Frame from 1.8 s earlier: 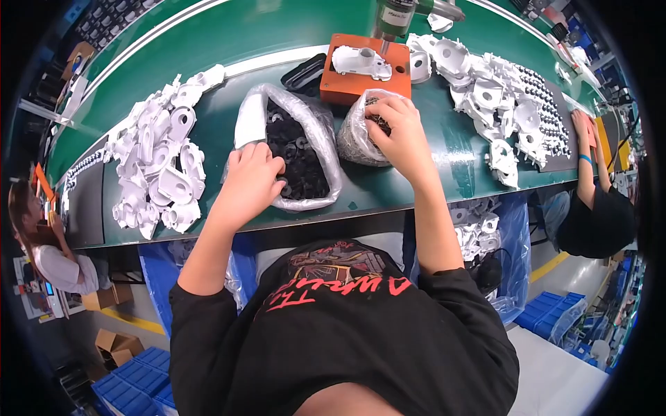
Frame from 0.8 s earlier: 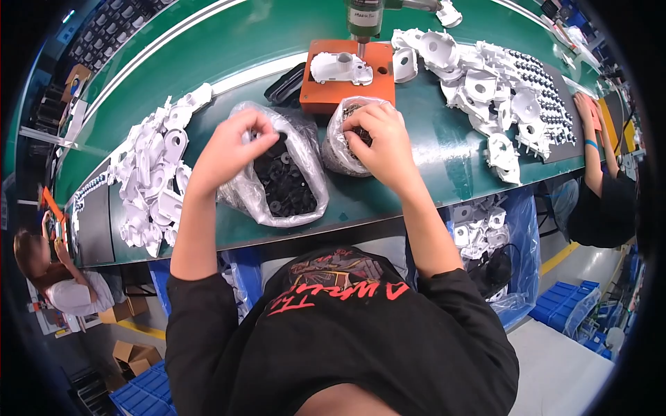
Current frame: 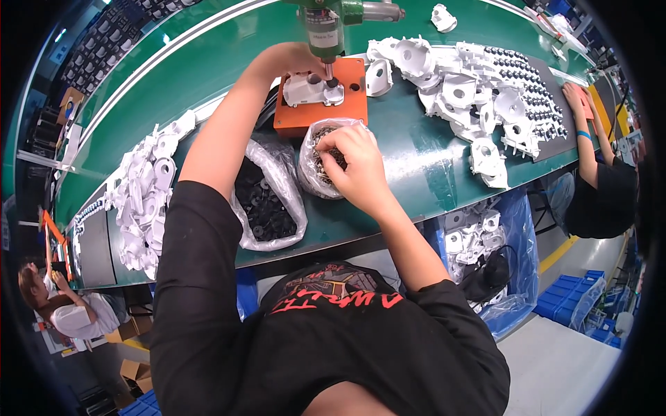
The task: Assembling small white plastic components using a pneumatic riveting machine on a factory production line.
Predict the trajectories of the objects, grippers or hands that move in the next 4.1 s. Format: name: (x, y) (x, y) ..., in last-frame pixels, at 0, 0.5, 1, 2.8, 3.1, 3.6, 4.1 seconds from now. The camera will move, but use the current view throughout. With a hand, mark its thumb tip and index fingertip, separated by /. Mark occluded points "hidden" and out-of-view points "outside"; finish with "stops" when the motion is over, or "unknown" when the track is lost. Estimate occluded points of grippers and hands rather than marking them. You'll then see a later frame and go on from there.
small metal rivet: hidden (319, 152) (361, 91) (340, 81) stops
left hand: (326, 74)/(324, 70) (327, 80)/(320, 74) (316, 108)/(312, 94) (326, 115)/(323, 98) stops
right hand: (327, 154)/(326, 147) (328, 155)/(326, 149) (368, 90)/(372, 85) (339, 82)/(344, 74) (345, 84)/(345, 79) (355, 87)/(340, 79) (354, 90)/(339, 83)

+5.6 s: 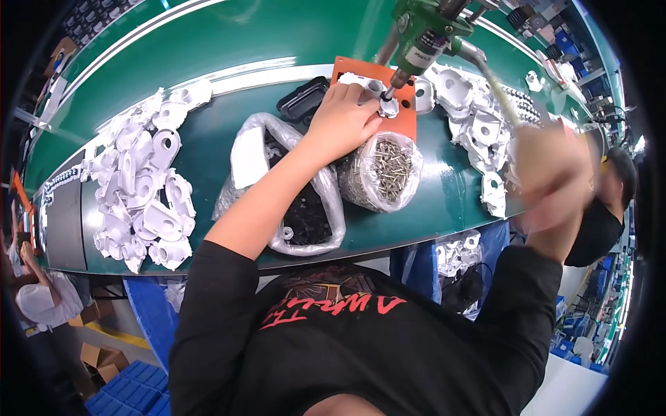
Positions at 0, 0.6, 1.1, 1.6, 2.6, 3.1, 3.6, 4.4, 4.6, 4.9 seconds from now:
white plastic housing assembly: (369, 89) (383, 87) (390, 90) (328, 75) (364, 36) stops
small black plastic cap: (385, 97) (385, 97) (408, 96) hidden hidden hidden hidden hidden hidden hidden
press lever with red knob: (504, 102) (522, 144) (509, 55) (508, 51) (506, 40) stops
white plastic housing half with socket: (493, 193) (493, 193) (493, 193) (500, 198) (472, 174) (479, 172) (467, 175) (363, 212) (361, 220) (384, 216)
white plastic housing half with hole: hidden hidden hidden hidden (157, 208) (165, 206) (205, 192) (342, 236) (340, 240) (370, 230)
left hand: (388, 122)/(387, 107) (389, 101)/(385, 79) (393, 95)/(400, 67) (348, 77)/(345, 51) (244, 90)/(245, 61) (158, 201)/(163, 187) (189, 185)/(188, 176) (333, 264)/(333, 229) (341, 273)/(341, 235) (358, 276)/(355, 243)
right hand: (524, 130)/(520, 113) (465, 215)/(445, 171) unknown

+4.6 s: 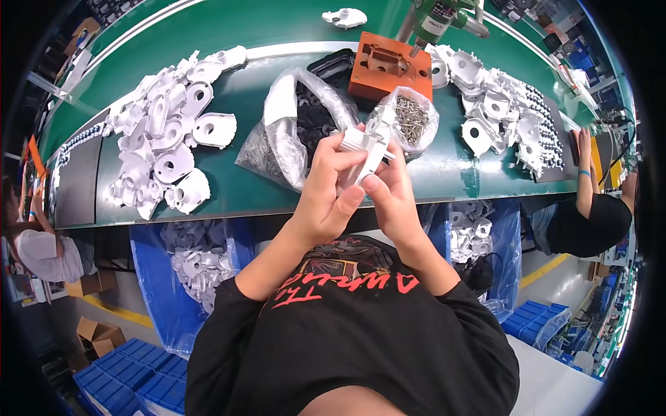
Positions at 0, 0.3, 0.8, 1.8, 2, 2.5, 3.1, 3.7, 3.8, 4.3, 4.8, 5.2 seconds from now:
white plastic housing half with socket: (376, 149) (397, 148) (347, 142) (400, 64) (404, 58) (399, 60) (389, 60) stops
white plastic housing half with hole: (360, 151) (385, 149) (345, 159) (399, 69) (404, 63) (399, 65) (388, 65) stops
left hand: (362, 185)/(360, 152) (377, 191)/(373, 158) (325, 159)/(318, 153) (385, 75)/(386, 69) (392, 66)/(390, 60) (389, 68)/(385, 62) (346, 91)/(348, 79) (337, 145)/(331, 125) (336, 143)/(331, 124) (333, 140)/(329, 130) (373, 62)/(365, 61) (396, 50)/(392, 47)
right hand: (362, 175)/(373, 125) (380, 167)/(396, 119) (401, 157)/(392, 139) (399, 105)/(404, 102) (402, 101)/(407, 98) (409, 99)/(413, 96) (414, 97)/(413, 94) (419, 94)/(418, 91) (419, 95)/(418, 91) (418, 97)/(417, 93) (413, 100)/(416, 95) (411, 100)/(414, 98)

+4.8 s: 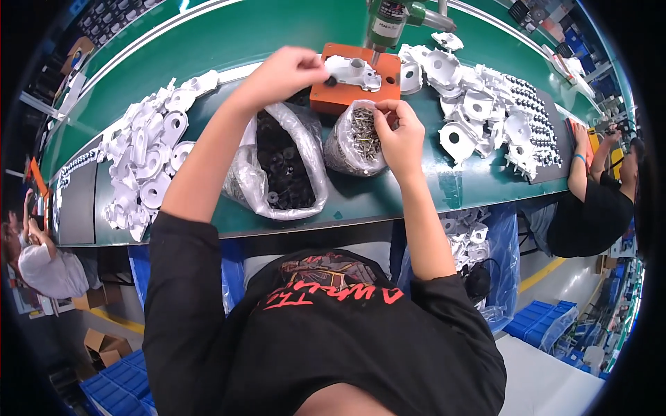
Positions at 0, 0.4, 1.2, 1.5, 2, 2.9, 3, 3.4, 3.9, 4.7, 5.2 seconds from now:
press lever with red knob: (443, 7) (443, 7) (443, 7) (443, 7) (443, 7) (443, 7) (443, 7) outside (481, 13) outside outside
white plastic housing half with socket: (353, 71) (353, 71) (359, 74) (356, 72) (356, 71) (353, 70) (359, 70) (353, 69) (360, 70) (368, 72) (301, 28)
white plastic housing half with hole: (352, 76) (352, 76) (360, 80) (358, 76) (359, 76) (356, 75) (361, 75) (355, 74) (362, 75) (369, 77) (304, 31)
small black plastic cap: (330, 80) (343, 78) (369, 74) (369, 74) (369, 74) (369, 74) (369, 74) (369, 74) (369, 74) (377, 72) hidden
small metal rivet: (375, 107) (373, 107) (394, 83) (374, 69) (375, 69) (370, 73) (370, 73) (370, 73) hidden hidden hidden
left hand: (326, 77)/(321, 77) (362, 58)/(359, 55) (353, 80)/(348, 60) (359, 102)/(359, 79) (363, 98)/(360, 79) (365, 98)/(363, 81) (365, 98)/(362, 81) (362, 100)/(356, 84) (369, 101)/(367, 82) (361, 75)/(364, 49) (317, 40)/(299, 22)
right hand: (377, 111)/(380, 106) (375, 112)/(377, 108) (395, 86)/(395, 83) (376, 66)/(377, 64) (379, 69)/(381, 68) (467, 55)/(462, 45) (488, 18)/(484, 10) outside (551, 45)/(560, 59) outside (454, 156)/(462, 132)

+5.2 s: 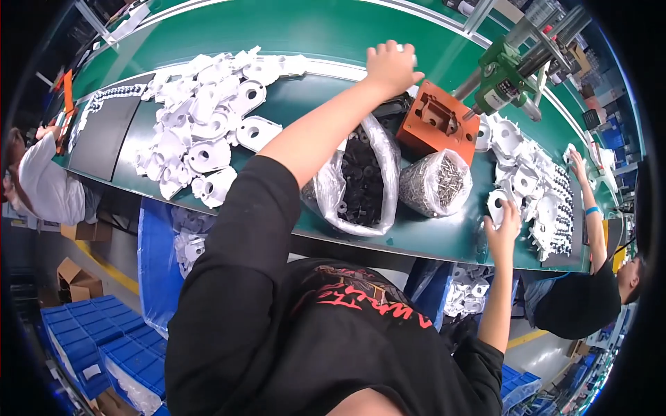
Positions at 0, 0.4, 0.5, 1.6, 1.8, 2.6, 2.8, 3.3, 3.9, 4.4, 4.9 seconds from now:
white plastic housing half with socket: (408, 56) (450, 83) (450, 83) (450, 83) (450, 83) (450, 83) (450, 83) (450, 83) hidden hidden hidden
white plastic housing half with hole: (410, 60) (447, 86) (447, 86) (447, 86) (447, 86) (447, 86) (447, 86) (447, 86) hidden hidden hidden
white plastic housing half with hole: (258, 133) (258, 133) (263, 138) (384, 237) (378, 239) (406, 203) (421, 160) (452, 124) (441, 123) stops
white plastic housing half with socket: (498, 206) (496, 205) (495, 203) (401, 221) (396, 225) (422, 197) (433, 156) (452, 117) (445, 120) stops
left hand: (418, 73)/(407, 49) (261, 119)/(268, 102) (255, 121)/(262, 108) (406, 178)/(413, 196) (409, 186)/(417, 204) (412, 226)/(405, 184) (413, 171)/(405, 149) (440, 122)/(444, 119) (384, 140)/(385, 132) (357, 189)/(356, 181) (353, 197)/(354, 186)
right hand: (491, 217)/(504, 199) (489, 220)/(494, 207) (492, 217)/(495, 207) (419, 199)/(422, 185) (416, 194)/(419, 180) (453, 183)/(438, 186) (463, 175)/(452, 169) (430, 176)/(434, 169) (433, 175)/(436, 169) (439, 174)/(441, 171) (453, 171)/(454, 165)

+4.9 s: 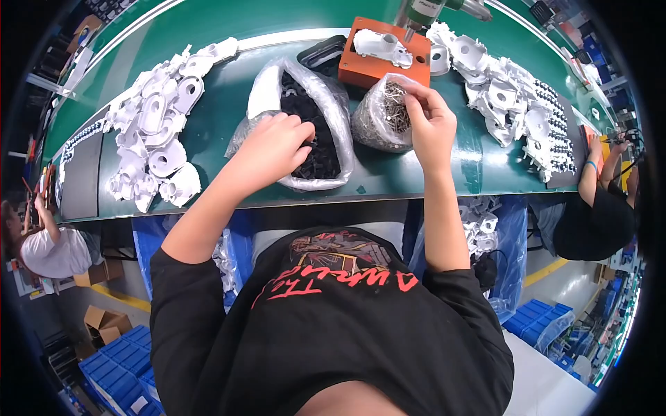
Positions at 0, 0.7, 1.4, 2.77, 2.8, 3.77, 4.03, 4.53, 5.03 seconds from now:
small black plastic cap: hidden (325, 132) (388, 32) (401, 51) stops
small metal rivet: (404, 93) (399, 96) (396, 94) (405, 48) (405, 47) (402, 49) (403, 51) (403, 51) hidden
left hand: (306, 152)/(303, 141) (318, 136)/(323, 128) (388, 25)/(385, 23) (393, 70)/(390, 51) (393, 70)/(390, 51) (392, 69)/(391, 51) (392, 70)/(391, 52) (393, 68)/(390, 60) (393, 69)/(391, 60)
right hand: (408, 96)/(407, 89) (405, 98)/(405, 94) (400, 101)/(400, 95) (408, 45)/(407, 43) (407, 45)/(406, 44) (413, 59)/(405, 51) (429, 68)/(421, 59) unknown

